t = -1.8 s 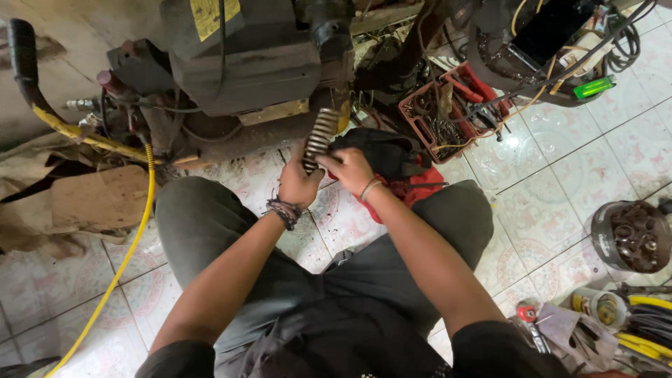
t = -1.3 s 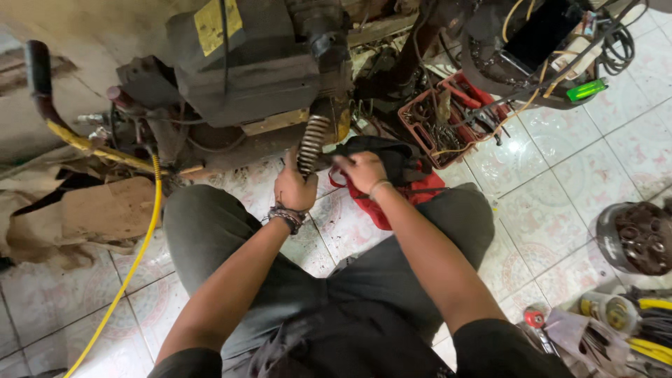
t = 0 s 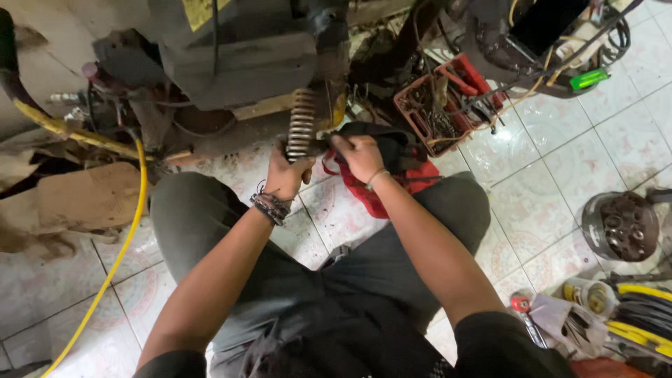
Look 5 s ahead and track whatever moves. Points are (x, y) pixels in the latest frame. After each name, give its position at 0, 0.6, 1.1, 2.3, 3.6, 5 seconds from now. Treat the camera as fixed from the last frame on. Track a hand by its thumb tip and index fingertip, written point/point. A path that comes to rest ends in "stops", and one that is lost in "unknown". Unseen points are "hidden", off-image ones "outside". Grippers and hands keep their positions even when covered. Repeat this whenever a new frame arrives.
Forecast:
left hand: (311, 160)/(302, 145) (317, 157)/(317, 145) (312, 158)/(306, 147) (315, 163)/(316, 157) stops
right hand: (335, 139)/(343, 153) (331, 140)/(335, 155) (332, 139)/(336, 154) (312, 152)/(321, 169) (335, 143)/(345, 160) (326, 145)/(342, 158)

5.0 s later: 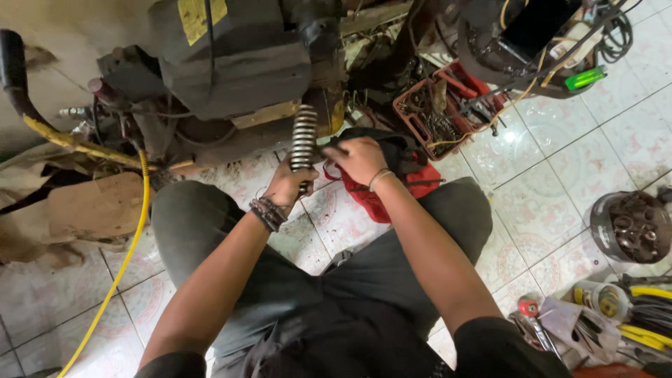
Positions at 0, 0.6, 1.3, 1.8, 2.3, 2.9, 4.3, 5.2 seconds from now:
metal coil spring: (303, 144) (312, 144) (298, 145) (289, 144) (281, 145) (279, 146) (257, 154) (271, 155)
dark scraper tool: (322, 154) (315, 163) (306, 161) (315, 157) (310, 158) (316, 159) hidden (290, 161)
left hand: (318, 172)/(311, 161) (320, 173)/(319, 162) (307, 164)/(301, 154) (300, 165)/(296, 158) (300, 161)/(296, 160) (296, 168)/(291, 162) (272, 173)/(262, 168) (288, 171)/(278, 165)
right hand: (324, 151)/(341, 164) (310, 163)/(324, 176) (302, 161)/(316, 173) (308, 154)/(331, 163) (304, 146)/(321, 165) (314, 142)/(328, 159) (290, 143)/(304, 159) (281, 159)/(302, 176)

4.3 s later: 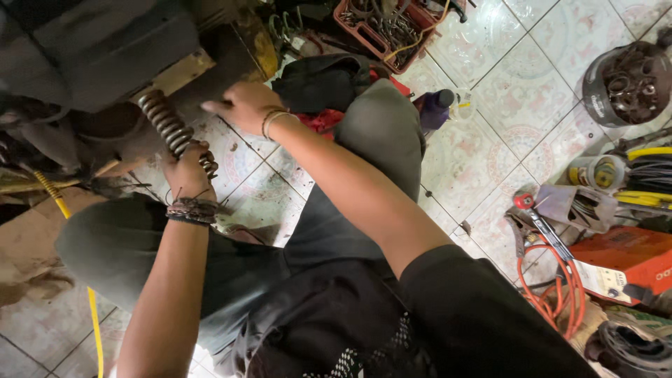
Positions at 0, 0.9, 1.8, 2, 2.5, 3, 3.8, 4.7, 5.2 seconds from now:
metal coil spring: (174, 130) (190, 126) (189, 118) (173, 119) (193, 114) (199, 112) (194, 111) (199, 109) (190, 110)
dark scraper tool: hidden (216, 126) (207, 132) (238, 117) (227, 122) (226, 121) (242, 113) (218, 133) (238, 114)
left hand: (202, 146)/(187, 144) (218, 138)/(205, 135) (218, 133)/(211, 133) (206, 132)/(193, 130) (212, 126)/(201, 121) (221, 131)/(207, 121) (217, 131)/(197, 120) (216, 128)/(215, 125) (223, 135)/(203, 120)
right hand: (205, 106)/(234, 118) (202, 128)/(239, 139) (192, 127)/(226, 135) (215, 107)/(248, 115) (201, 113)/(232, 122) (214, 121)/(239, 122) (228, 99)/(257, 106) (208, 136)/(233, 126) (214, 108)/(243, 110)

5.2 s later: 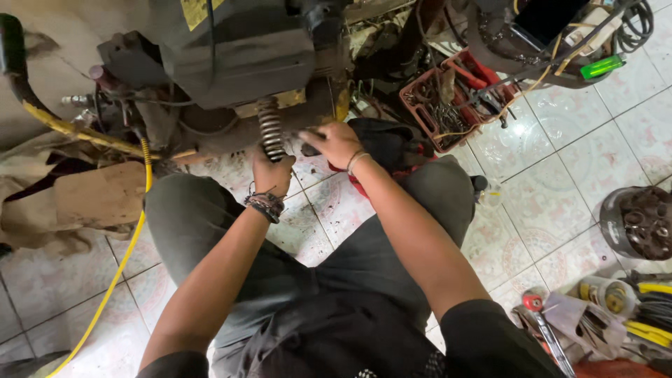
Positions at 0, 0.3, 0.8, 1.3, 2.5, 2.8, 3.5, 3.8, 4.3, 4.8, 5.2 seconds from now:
metal coil spring: (271, 133) (259, 134) (260, 139) (262, 140) (259, 140) (241, 140) (216, 156) (215, 164) (237, 149) (233, 155) (245, 151)
dark scraper tool: (312, 147) (308, 148) (283, 154) (302, 145) (286, 148) (293, 139) (271, 146) (258, 160) (274, 146) (289, 154) (282, 154)
left hand: (289, 160)/(277, 144) (277, 161)/(268, 151) (276, 161)/(270, 156) (277, 164)/(268, 154) (274, 167)/(259, 151) (261, 165)/(243, 152) (236, 181)/(217, 169) (233, 188)/(215, 179) (251, 172)/(229, 157) (249, 178)/(230, 164) (258, 181)/(239, 162)
right hand: (298, 137)/(315, 145) (298, 140)/(316, 148) (266, 148)/(286, 164) (287, 148)/(308, 158) (271, 147)/(292, 164) (278, 143)/(294, 154) (252, 143)/(279, 157) (237, 167)/(258, 171) (260, 155)/(283, 163) (275, 157)/(294, 168) (264, 156)/(290, 172)

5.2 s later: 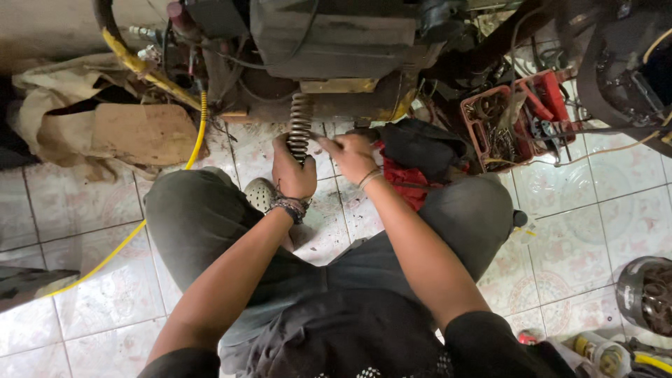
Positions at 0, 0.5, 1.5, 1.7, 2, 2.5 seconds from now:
right hand: (318, 138)/(338, 160) (310, 143)/(329, 161) (318, 141)/(332, 157) (334, 138)/(346, 155) (320, 143)/(339, 156) (318, 138)/(340, 156)

